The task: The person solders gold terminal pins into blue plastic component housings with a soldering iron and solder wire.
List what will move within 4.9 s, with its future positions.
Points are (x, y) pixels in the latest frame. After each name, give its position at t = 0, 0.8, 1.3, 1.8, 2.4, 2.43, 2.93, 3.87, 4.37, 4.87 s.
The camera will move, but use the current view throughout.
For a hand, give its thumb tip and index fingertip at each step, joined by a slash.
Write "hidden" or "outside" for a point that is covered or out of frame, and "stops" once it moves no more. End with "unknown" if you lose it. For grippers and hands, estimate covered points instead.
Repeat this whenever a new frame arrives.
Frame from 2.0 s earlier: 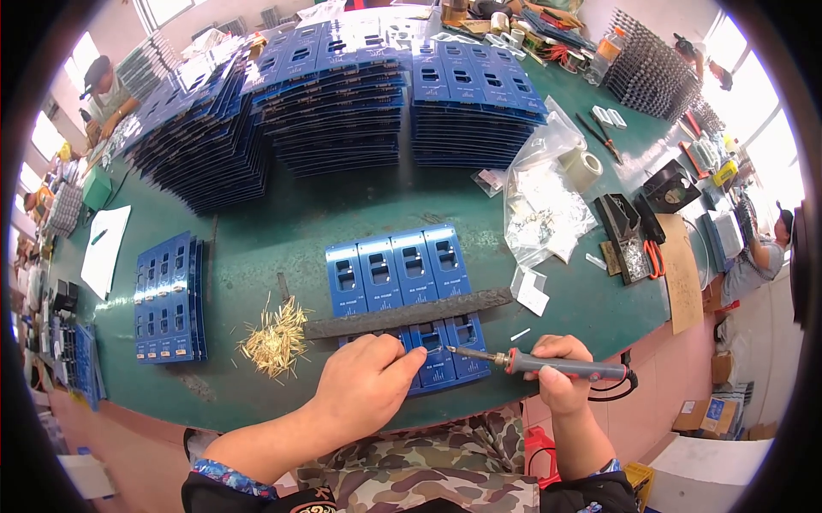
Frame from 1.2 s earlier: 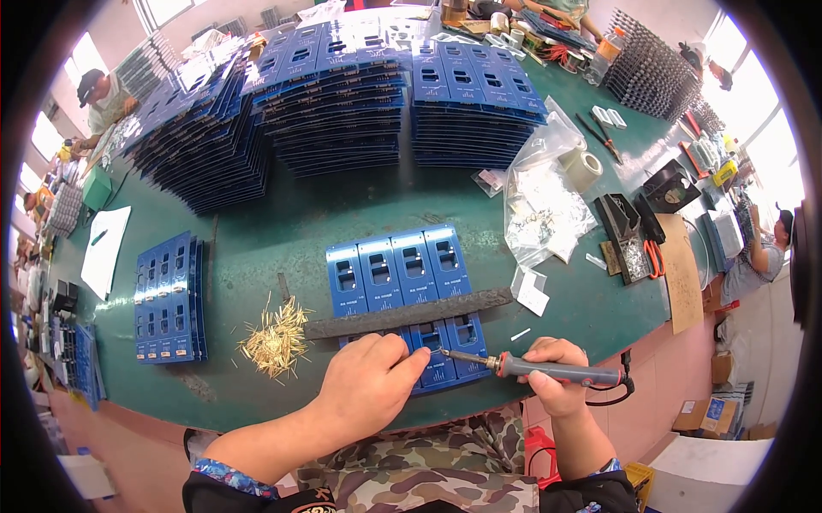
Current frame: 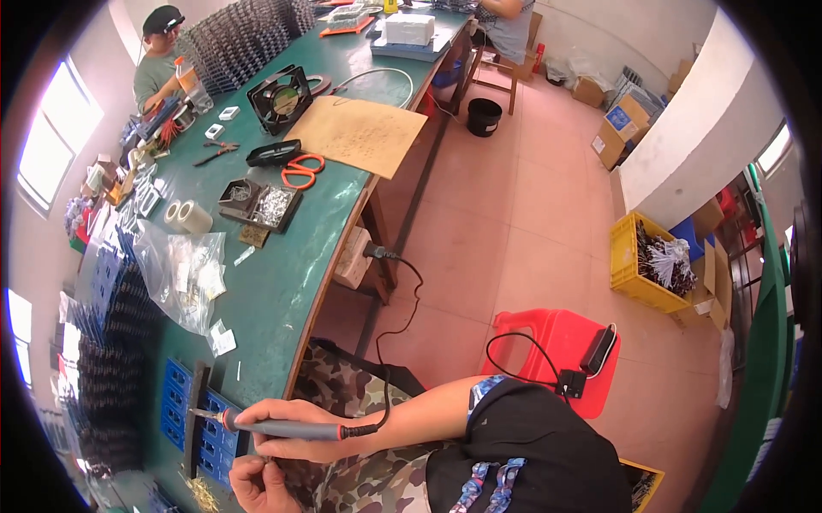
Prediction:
gray and red soldering iron: (265, 427) (246, 401) (239, 391) (235, 405) (237, 405) (237, 405) (237, 407) stops
left hand: (270, 466)/(259, 461) (234, 492)/(227, 488) (223, 464)/(211, 453) (230, 471)/(216, 456) stops
right hand: (265, 452)/(236, 421) (255, 416)/(229, 399) (239, 394)/(234, 384) (240, 415)/(231, 402) (242, 414)/(233, 400) (241, 412)/(233, 399) (241, 416)/(233, 404) (244, 418)/(232, 407) stops

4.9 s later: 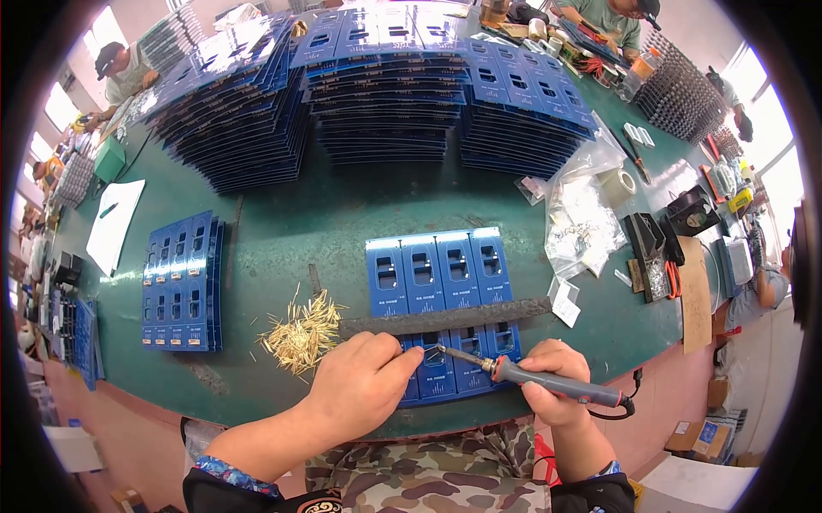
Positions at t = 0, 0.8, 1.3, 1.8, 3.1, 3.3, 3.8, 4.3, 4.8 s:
gray and red soldering iron: (527, 377) (534, 380) (538, 381) (534, 384) (509, 386) (504, 379) stops
thin solder wire: (430, 349) (435, 357) (435, 356) (436, 358) (392, 370) (392, 351) stops
left hand: (399, 373)/(418, 355) (404, 382)/(424, 367) (405, 381)/(424, 366) (405, 383)/(425, 368) (380, 395)/(384, 382) (367, 371)/(372, 358) (370, 367)/(376, 354) stops
right hand: (518, 386)/(525, 367) (527, 389)/(530, 370) (532, 389)/(535, 370) (528, 392)/(530, 374) (488, 411)/(499, 379) (495, 390)/(500, 368) stops

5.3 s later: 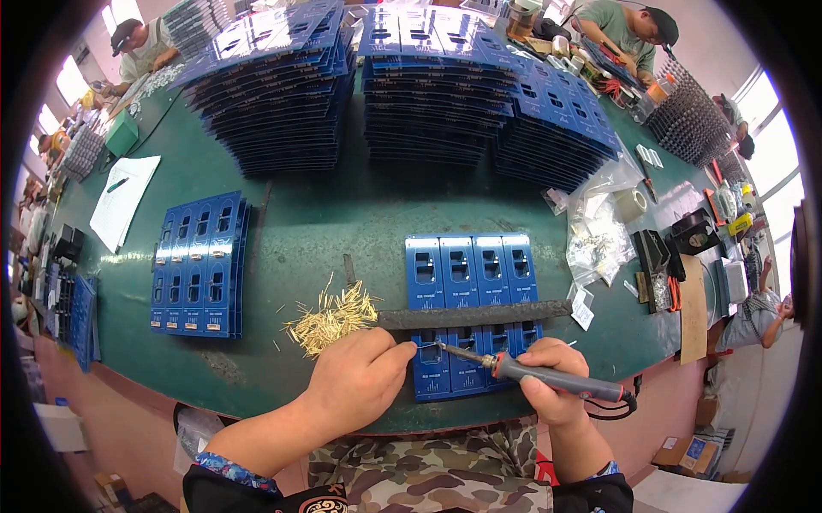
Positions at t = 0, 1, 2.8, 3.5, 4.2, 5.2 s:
gray and red soldering iron: (528, 372) (539, 370) (530, 385) (548, 375) (517, 385) (589, 299)
thin solder wire: (426, 345) (427, 347) hidden (421, 354) (487, 401) (510, 259)
right hand: (517, 381)/(522, 363) (527, 383)/(532, 364) (520, 394)/(524, 375) (548, 385)/(546, 363) (486, 412)/(509, 376) (582, 303)/(585, 292)

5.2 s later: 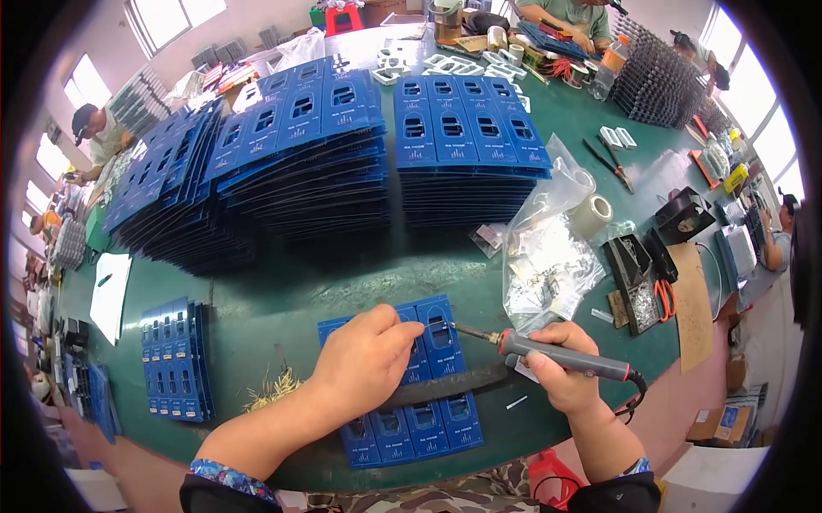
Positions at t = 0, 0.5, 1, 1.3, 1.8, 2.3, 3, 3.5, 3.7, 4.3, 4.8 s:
thin solder wire: (433, 324) (434, 328) (435, 328) (436, 331) (435, 332) (435, 332) (436, 333) (442, 342) stops
left hand: (407, 346)/(416, 332) (409, 347)/(418, 335) (409, 346)/(419, 334) (411, 349)/(421, 337) (411, 350)/(421, 338) (410, 351)/(420, 339) (411, 352)/(421, 340) (415, 361)/(426, 347) stops

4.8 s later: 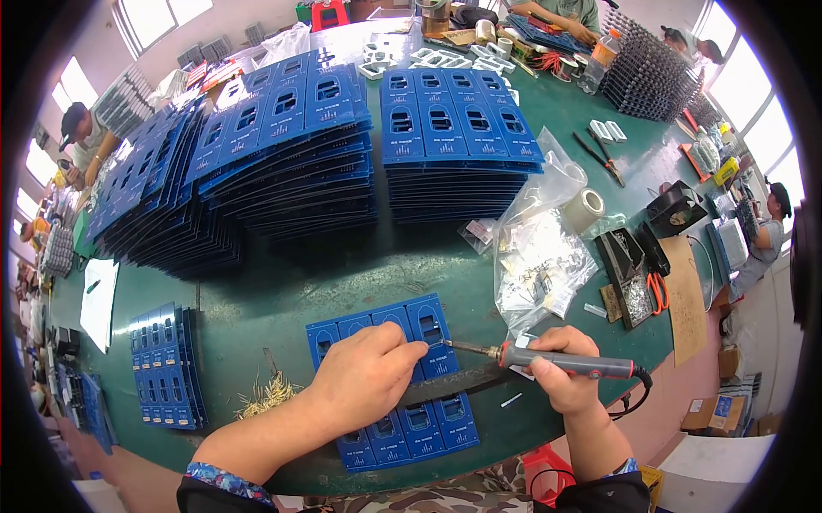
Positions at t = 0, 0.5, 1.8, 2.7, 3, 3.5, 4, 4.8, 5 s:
gray and red soldering iron: (537, 359) hidden (488, 404) (499, 355) stops
thin solder wire: (435, 344) (435, 344) (453, 417) (396, 334) stops
left hand: (408, 366)/(422, 352) (408, 365)/(422, 351) (435, 433)/(444, 418) (374, 356)/(379, 343) stops

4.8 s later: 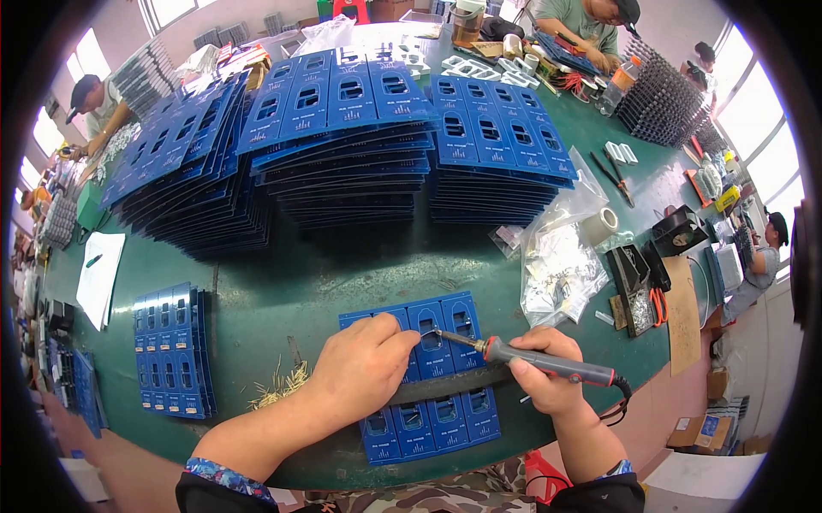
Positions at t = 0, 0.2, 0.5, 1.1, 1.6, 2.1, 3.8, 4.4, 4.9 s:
gray and red soldering iron: (523, 357) (523, 356) (523, 357) (531, 364) (529, 364) (530, 366) (495, 399) (505, 359) (496, 357)
thin solder wire: (428, 333) (428, 334) (428, 334) (433, 345) (434, 345) hidden (457, 414) (387, 337) (393, 336)
right hand: (512, 363)/(517, 346) (509, 364)/(514, 347) (508, 366)/(513, 347) (521, 369)/(524, 354) (519, 371)/(521, 355) (521, 372)/(523, 356) (474, 410)/(479, 374) (489, 370)/(491, 345) (479, 360)/(483, 344)

